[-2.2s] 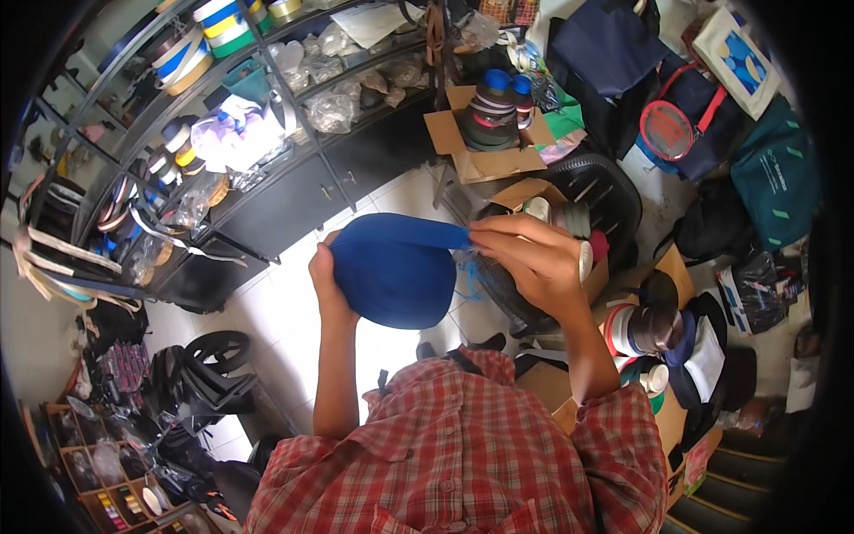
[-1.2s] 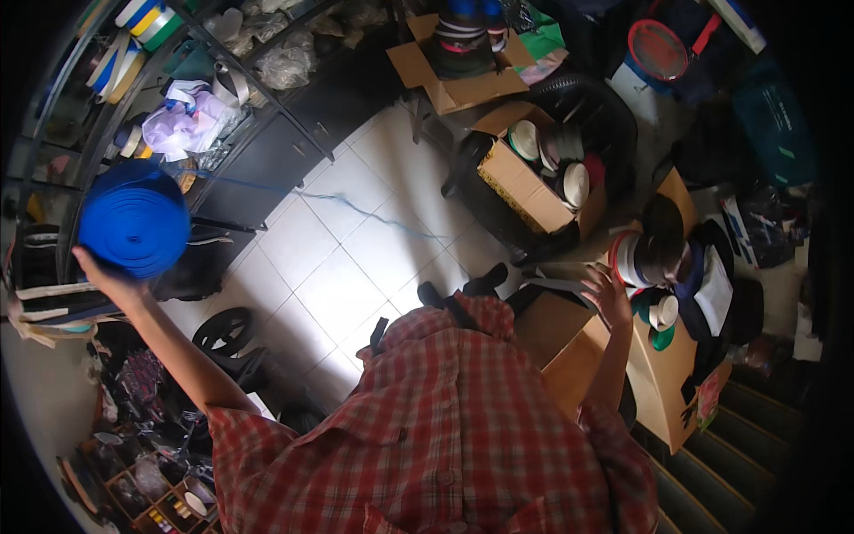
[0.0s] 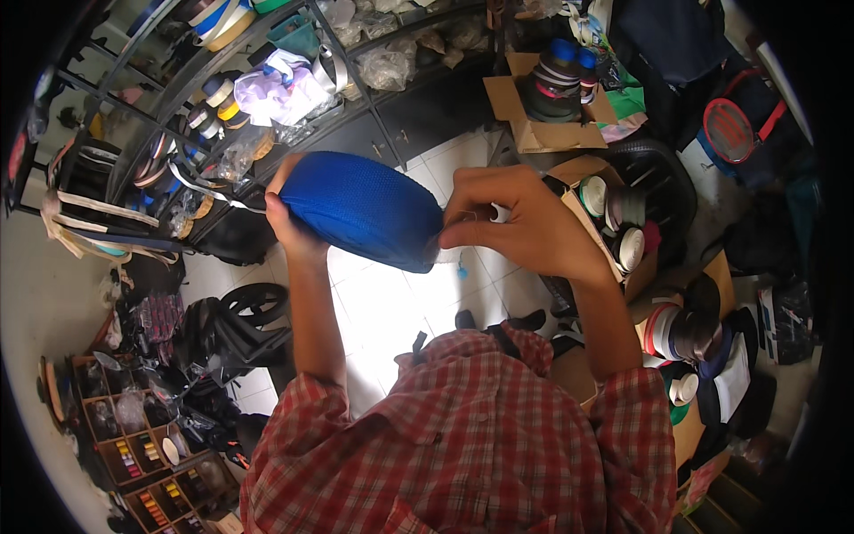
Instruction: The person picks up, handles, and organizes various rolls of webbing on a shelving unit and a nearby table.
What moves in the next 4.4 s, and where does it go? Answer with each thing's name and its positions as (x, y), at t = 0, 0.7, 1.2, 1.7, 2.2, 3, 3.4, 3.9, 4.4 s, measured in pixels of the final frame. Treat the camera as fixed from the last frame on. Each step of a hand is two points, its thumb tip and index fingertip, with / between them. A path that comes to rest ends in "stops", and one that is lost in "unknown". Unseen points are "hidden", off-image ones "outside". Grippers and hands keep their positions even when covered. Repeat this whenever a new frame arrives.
bright blue webbing roll: (360, 211) (362, 209) (387, 218) (410, 195) (360, 134) (269, 90) (209, 79) (176, 71) (184, 65)
thin blue string: (462, 271) (468, 265) (463, 265) (458, 265) (391, 184) (327, 112) (258, 106) (224, 89) (222, 77)
left hand: (258, 198)/(315, 159) (248, 210)/(314, 177) (281, 221)/(335, 188) (354, 183)/(370, 173) (312, 136)/(338, 135) (259, 110)/(265, 108) (213, 99)/(199, 94) (174, 80)/(172, 83) (191, 76)/(177, 74)
right hand: (445, 246)/(451, 237) (439, 234)/(478, 208) (454, 226)/(468, 187) (478, 177)/(471, 163) (406, 111)/(403, 109) (303, 66)/(306, 74) (247, 55)/(250, 59) (199, 61)/(209, 57) (207, 55)/(214, 56)

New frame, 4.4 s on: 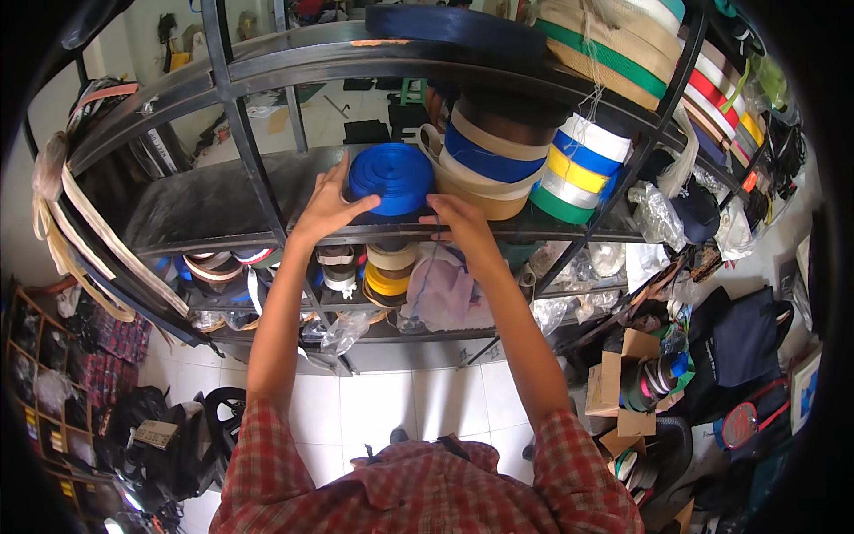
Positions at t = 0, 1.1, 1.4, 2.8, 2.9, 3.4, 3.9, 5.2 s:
thin blue string: (434, 256) (580, 320) (569, 295) (516, 244) (515, 247) (507, 276) (511, 283) hidden
left hand: (379, 199)/(346, 157) (514, 305)/(527, 276) (505, 302)/(509, 292) (489, 253)/(504, 246) (492, 256)/(512, 237) (483, 273)/(478, 261) (479, 269)/(473, 260) (572, 234)/(588, 233)
right hand: (437, 202)/(431, 198) (600, 337)/(583, 335) (641, 313)/(615, 305) (502, 243)/(508, 242) (502, 249)/(509, 249) (503, 283)/(513, 290) (518, 291)/(525, 298) (553, 324)/(551, 321)

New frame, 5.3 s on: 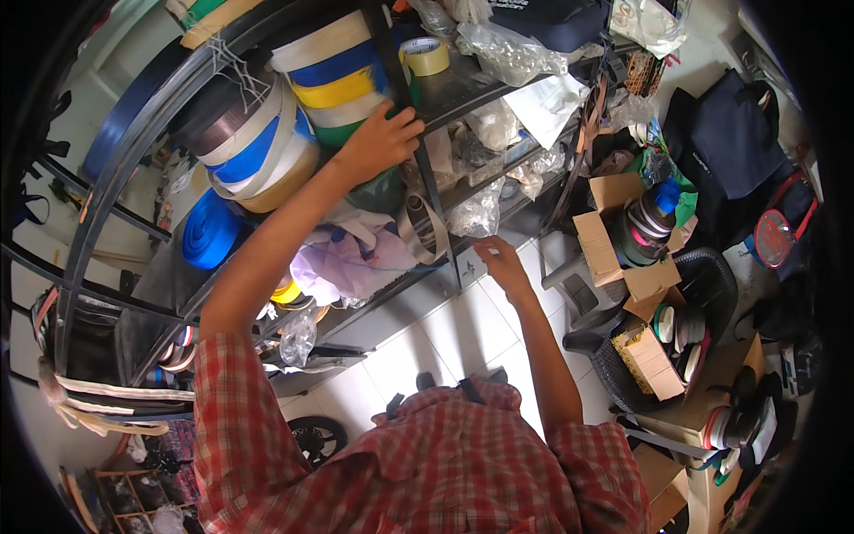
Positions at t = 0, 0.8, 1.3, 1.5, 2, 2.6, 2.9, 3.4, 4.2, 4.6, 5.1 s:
thin blue string: hidden hidden (440, 134) (443, 134) (500, 142) (567, 232) hidden hidden hidden hidden hidden
left hand: (401, 146)/(414, 137) (408, 142)/(394, 135) (419, 142)/(428, 119) (424, 131)/(401, 116) (459, 133)/(432, 127) (432, 160)/(426, 148) (344, 137)/(369, 102) (434, 240)/(434, 215) (657, 312)/(651, 318) (699, 347)/(689, 349) (745, 404)/(749, 394)
right hand: (475, 247)/(473, 247) (463, 146)/(461, 139) (438, 135)/(444, 146) (446, 140)/(463, 158) (505, 140)/(516, 160) (596, 205)/(543, 206) (573, 281)/(555, 282) (597, 302)/(571, 299) (675, 366)/(663, 346) (691, 364)/(685, 337) (739, 424)/(740, 404)

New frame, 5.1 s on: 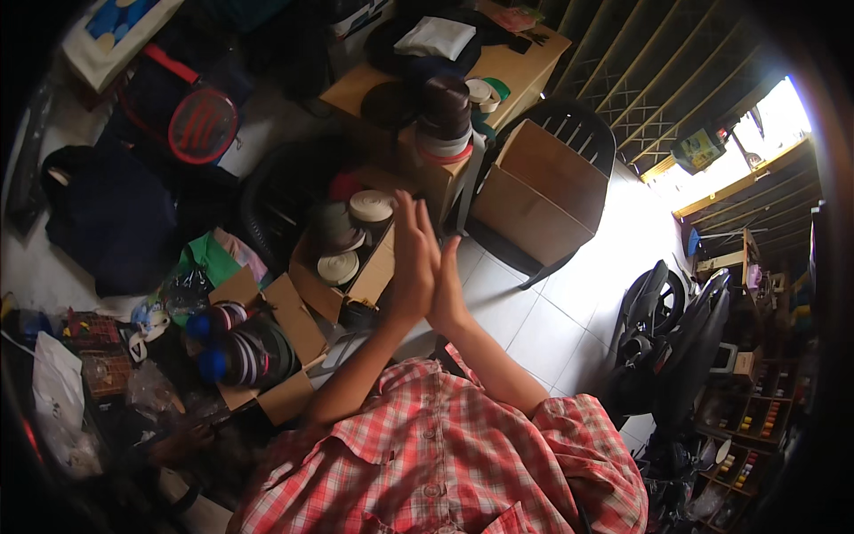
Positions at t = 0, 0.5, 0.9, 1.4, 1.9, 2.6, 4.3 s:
navy webbing roll: (430, 69) (430, 69) (430, 69) (430, 69) (430, 69) (437, 76) (369, 294)
thin blue string: hidden (475, 145) (467, 144) (469, 104) (474, 86) (475, 81) hidden
left hand: (427, 243)/(406, 203) (469, 150)/(464, 161) (462, 138)/(466, 130) (449, 131)/(439, 115) (394, 148)/(401, 153) (396, 88)/(393, 97) (366, 321)/(323, 344)
right hand: (460, 236)/(421, 206) (526, 151)/(467, 153) (488, 136)/(461, 144) (471, 107)/(466, 114) (471, 77)/(482, 79) (441, 86)/(456, 88) (352, 263)/(318, 261)

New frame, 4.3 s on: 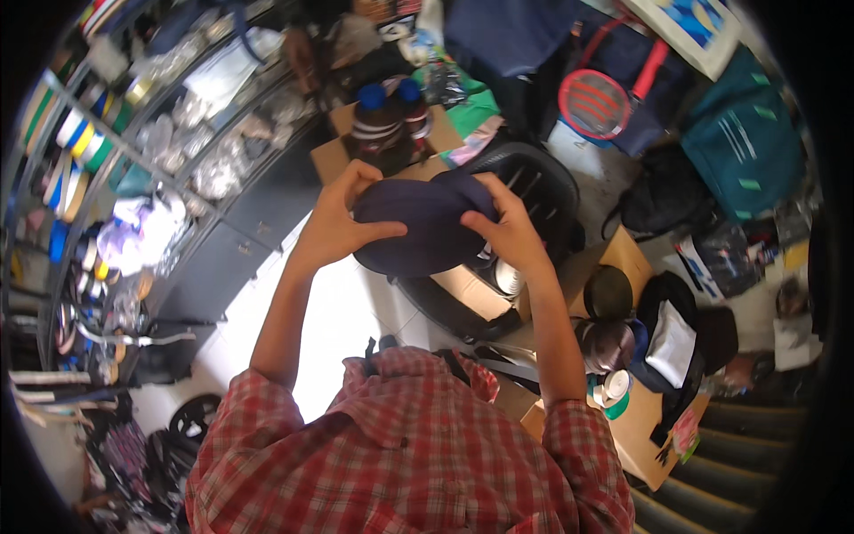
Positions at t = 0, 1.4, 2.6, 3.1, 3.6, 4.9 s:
navy webbing roll: (422, 226) (176, 231) (87, 288) (94, 294) (85, 280) (87, 234)
left hand: (397, 227)/(381, 183) (170, 253)/(168, 249) (81, 292)/(80, 287) (80, 287)/(82, 282) (67, 300)/(72, 290) (63, 260)/(75, 245)
right hand: (453, 220)/(458, 189) (189, 218)/(183, 201) (86, 276)/(83, 262) (83, 283)/(81, 270) (72, 265)/(70, 250) (88, 191)/(94, 193)

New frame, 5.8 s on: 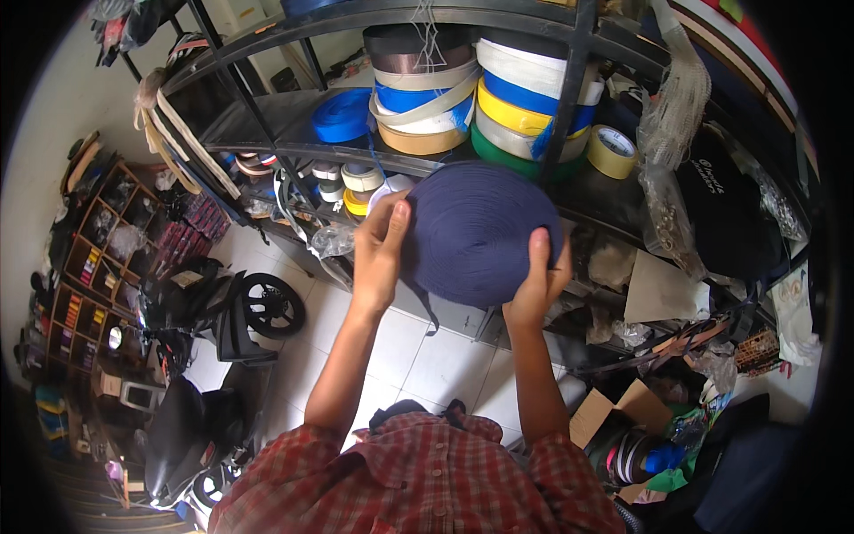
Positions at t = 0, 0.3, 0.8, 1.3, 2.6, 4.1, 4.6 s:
navy webbing roll: (479, 235) (455, 219) (414, 214) (312, 227) (280, 208) (310, 192) (335, 196)
left hand: (404, 202)/(419, 204) (370, 214)/(397, 201) (352, 230)/(364, 228) (271, 198)/(292, 195) (247, 182)/(268, 178) (263, 182)/(284, 177) (282, 208)/(285, 199)
right hand: (534, 229)/(529, 217) (522, 250)/(530, 231) (462, 217)/(470, 203) (336, 193)/(348, 184) (315, 195)/(329, 185) (337, 212)/(343, 195) (372, 199)/(382, 199)

